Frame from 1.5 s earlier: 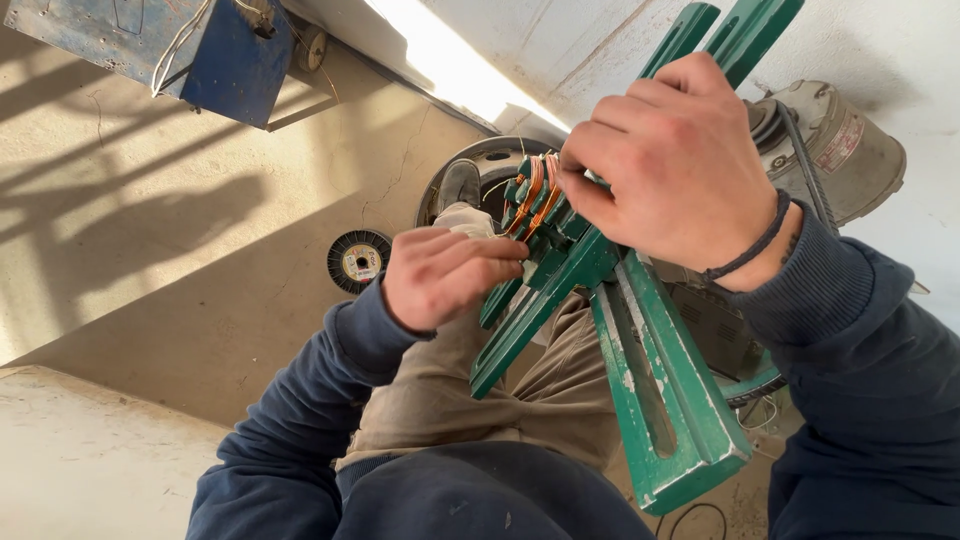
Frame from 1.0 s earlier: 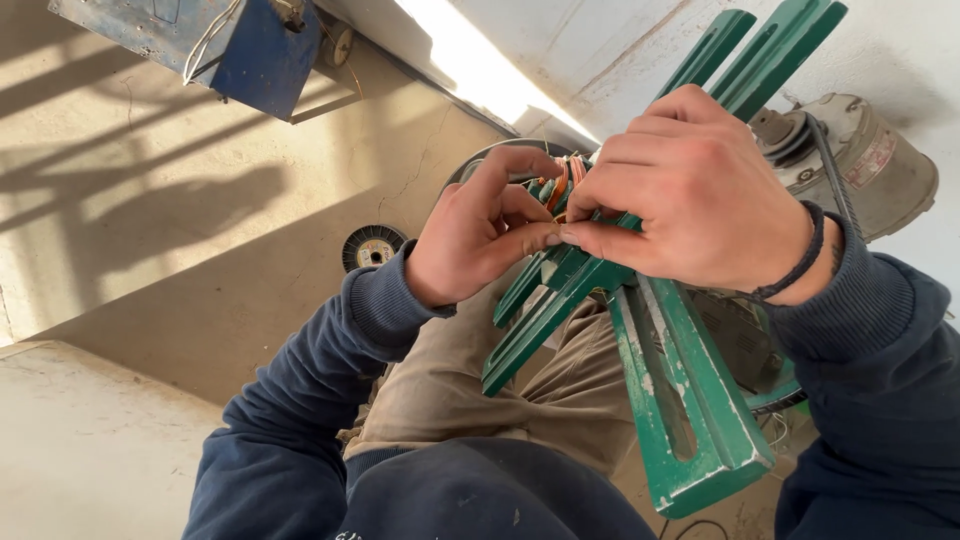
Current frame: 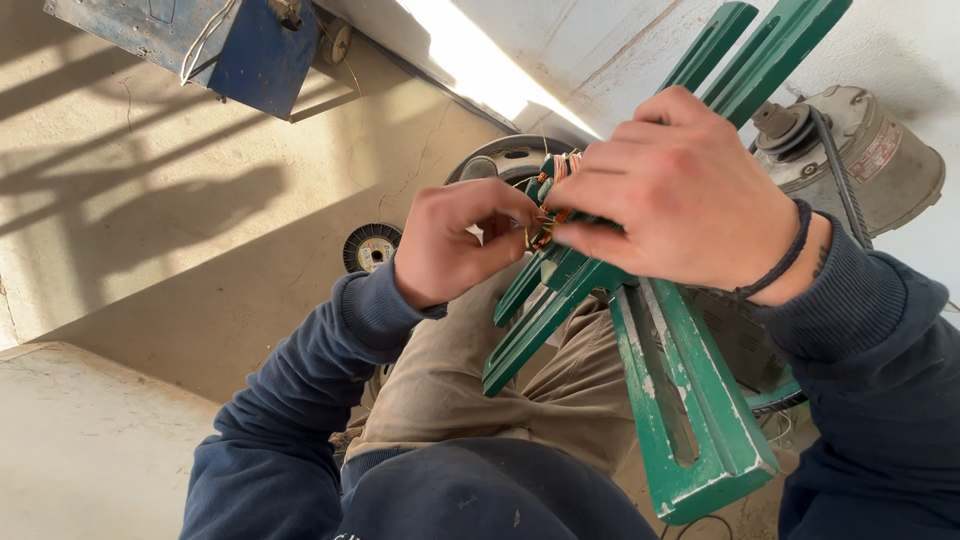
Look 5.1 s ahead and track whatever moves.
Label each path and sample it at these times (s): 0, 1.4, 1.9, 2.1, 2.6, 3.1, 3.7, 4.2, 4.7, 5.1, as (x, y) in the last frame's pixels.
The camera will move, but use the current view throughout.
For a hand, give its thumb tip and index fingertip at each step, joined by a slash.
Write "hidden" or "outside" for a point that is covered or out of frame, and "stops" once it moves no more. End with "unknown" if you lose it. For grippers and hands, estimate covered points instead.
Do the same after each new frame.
green winding frame with copper coils: (607, 262) (625, 263) (539, 219) (523, 231) (563, 216) stops
dark-handled cutting pliers: hidden hidden hidden (687, 263) (817, 332) (479, 393) (474, 380) (472, 281) stops
bunch of yellow tie wire ends: (537, 229) (574, 194) (532, 228) (517, 239) (484, 266) (489, 262) (475, 259) (469, 255) stops
left hand: (522, 234)/(527, 219) (563, 223)/(586, 177) (479, 239)/(470, 174) (494, 256)/(496, 208) (495, 278)/(500, 289) (475, 271)/(472, 304) (458, 263)/(454, 299) (454, 264)/(450, 296) (452, 263)/(445, 297) (450, 258)/(443, 292)
right hand: (567, 235)/(568, 209) (650, 528)/(586, 441) (692, 356)/(704, 345) (663, 289)/(703, 272) (795, 331)/(805, 319) (491, 427)/(476, 392) (451, 424)/(440, 363) (446, 320)/(442, 285) (447, 317)/(445, 287) (447, 315)/(439, 298)

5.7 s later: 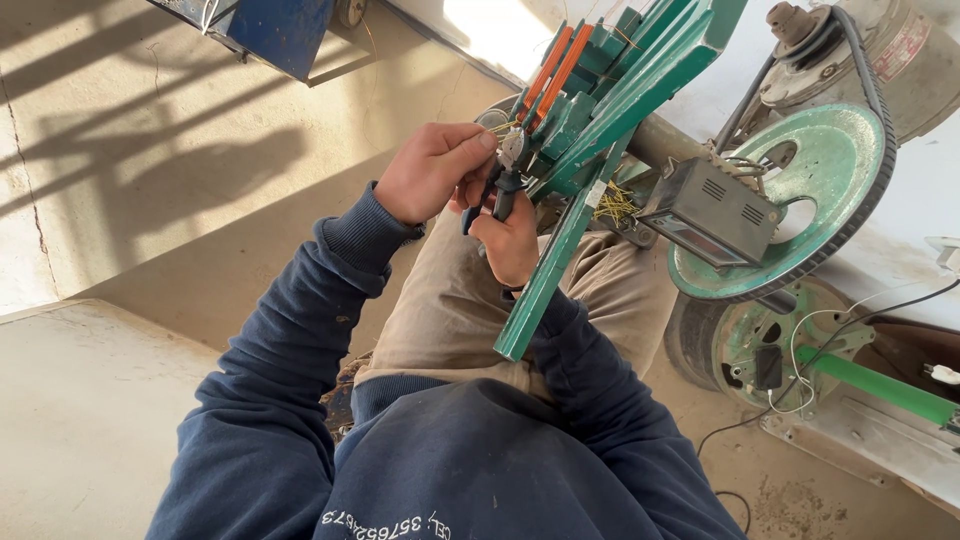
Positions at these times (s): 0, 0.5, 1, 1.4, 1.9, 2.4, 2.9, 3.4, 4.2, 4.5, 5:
dark-handled cutting pliers: (502, 175) (502, 177) (502, 176) (499, 176) (494, 178) (494, 167) (494, 166) (492, 165) (478, 235) (598, 353) (612, 351)
left hand: (489, 134)/(479, 179) (488, 134)/(480, 176) (491, 134)/(481, 176) (484, 129)/(478, 171) (479, 122)/(470, 166) (475, 121)/(466, 167) (475, 124)/(468, 168) (477, 124)/(467, 170) (462, 143)/(452, 179) (576, 284)/(579, 281) (615, 207)/(622, 181)
right hand: (479, 222)/(472, 193) (480, 220)/(472, 201) (475, 220)/(473, 196) (474, 220)/(469, 193) (472, 221)/(464, 190) (472, 220)/(467, 180) (476, 219)/(466, 191) (472, 221)/(465, 191) (492, 286)/(456, 231) (598, 398)/(561, 349) (601, 389)/(582, 332)

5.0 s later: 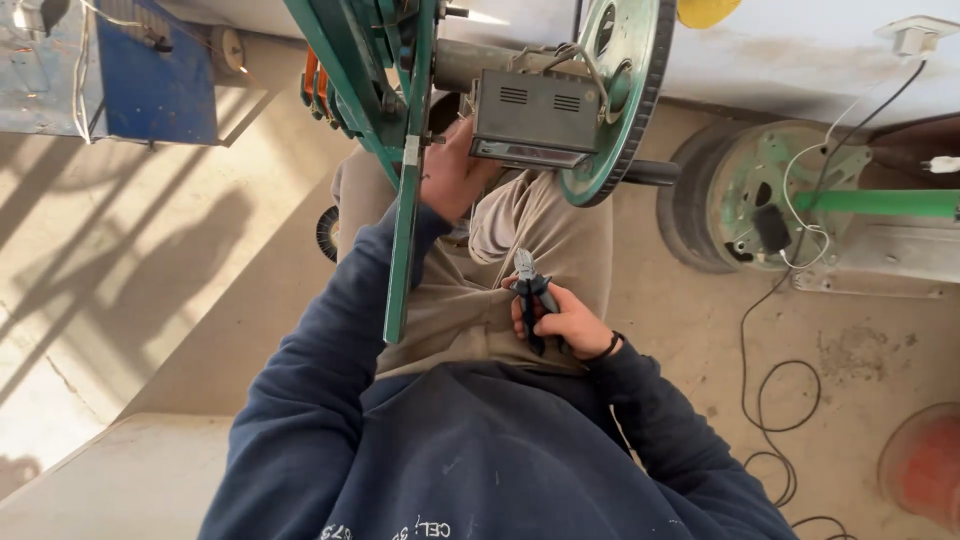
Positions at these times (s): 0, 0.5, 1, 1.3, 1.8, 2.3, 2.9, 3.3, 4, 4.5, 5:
green winding frame with copper coils: (382, 90) (396, 94) (431, 51) (395, 61) (395, 61) (402, 66) (437, 75) stops
dark-handled cutting pliers: (533, 293) (516, 298) (517, 288) (508, 292) (504, 287) (491, 297) (475, 290) (407, 301) (363, 169) (367, 164) (357, 156)
left hand: (482, 152)/(481, 124) (416, 271)/(394, 197) (397, 177)/(405, 145) (323, 130)/(233, 59) (324, 145)/(321, 133) (358, 118)/(312, 21) (306, 130)/(330, 161) (319, 109)/(346, 164) (309, 117)/(306, 165) (308, 119)/(310, 168) (312, 123)/(318, 145)
right hand: (540, 332)/(506, 285) (527, 335)/(492, 296) (516, 315)/(493, 289) (508, 310)/(490, 286) (505, 303)/(490, 288) (490, 310)/(480, 300) (466, 308)/(458, 296) (414, 329)/(390, 296) (355, 216)/(345, 192) (355, 211)/(334, 185) (350, 208)/(327, 174)

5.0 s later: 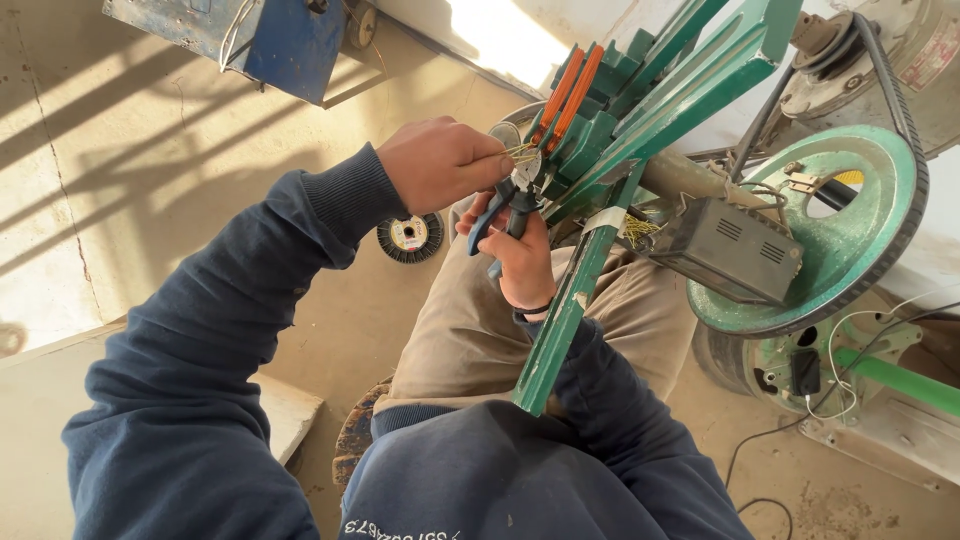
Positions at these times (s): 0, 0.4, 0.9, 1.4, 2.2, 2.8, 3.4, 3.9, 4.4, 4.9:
dark-handled cutting pliers: (514, 195) (504, 209) (508, 189) (508, 190) (606, 360) (710, 383) (641, 350) (574, 318) (590, 326) (612, 336)
bunch of yellow tie wire ends: (521, 152) (517, 148) (508, 152) (512, 152) (558, 312) hidden hidden hidden hidden hidden
left hand: (506, 164)/(492, 178) (507, 158)/(481, 181) (498, 158)/(471, 192) (499, 156)/(470, 189) (551, 318)/(539, 309) (643, 243)/(656, 227) (650, 324)/(654, 285) (592, 299)/(602, 273) (608, 304)/(616, 282) (614, 325)/(615, 280)
right hand: (489, 240)/(480, 201) (481, 239)/(472, 215) (484, 234)/(474, 190) (482, 230)/(477, 204) (618, 393)/(599, 345) (691, 387)/(714, 361) (650, 357)/(650, 316) (593, 316)/(595, 316) (599, 344)/(613, 342) (598, 376)/(620, 319)

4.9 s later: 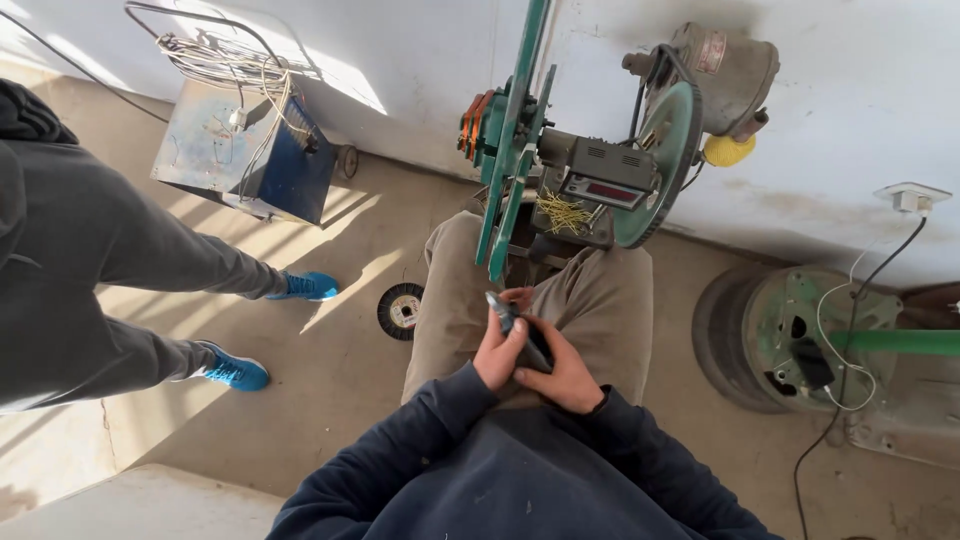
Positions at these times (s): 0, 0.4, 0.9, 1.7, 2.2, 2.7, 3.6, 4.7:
green winding frame with copper coils: (507, 143) (489, 146) (477, 148) (475, 158) (476, 155) (485, 142) (485, 152) (485, 152)
dark-handled cutting pliers: (518, 330) (620, 345) (707, 210) (664, 187) stops
left hand: (518, 321)/(516, 290) (445, 224)/(440, 199) (434, 205)/(435, 198) (400, 216)/(406, 205) (435, 228)/(438, 221) (466, 344)/(468, 335) (429, 222)/(454, 210) (420, 133)/(429, 121)
right hand: (516, 368)/(525, 318) (590, 363)/(589, 329) (680, 209)/(686, 205) (562, 286)/(560, 275) (481, 260)/(479, 266) (454, 268)/(447, 267) (478, 273)/(461, 277) (463, 114)/(461, 111)

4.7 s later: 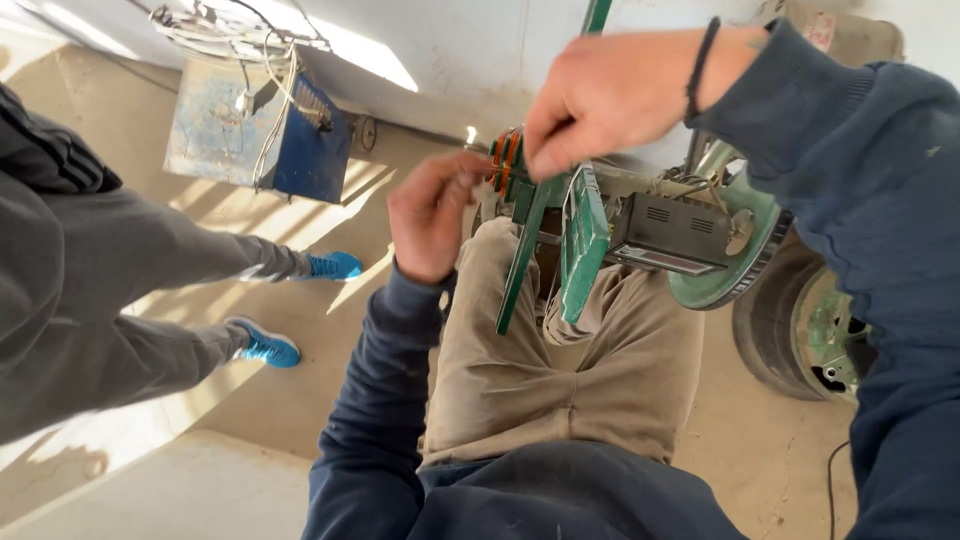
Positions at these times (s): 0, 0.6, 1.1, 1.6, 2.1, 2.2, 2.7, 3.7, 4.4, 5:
green winding frame with copper coils: (552, 192) (552, 192) (552, 192) (552, 192) (552, 192) (552, 192) (525, 172) (524, 159) (548, 162) (544, 163)
left hand: (476, 174)/(487, 160) (503, 169)/(508, 155) (494, 171)/(490, 159) (498, 174)/(490, 165) (490, 173)/(480, 169) (494, 173)/(483, 168) (474, 213)/(462, 175) (467, 142)/(491, 148) (481, 160)/(472, 149) (385, 213)/(381, 193)
right hand: (535, 166)/(529, 155) (509, 180)/(494, 176) (489, 177)/(485, 175) (508, 153)/(506, 150) (505, 162)/(502, 157) (508, 158)/(497, 143) (567, 300)/(558, 280) (567, 235)/(554, 235) (501, 305)/(523, 243) (497, 310)/(508, 250)

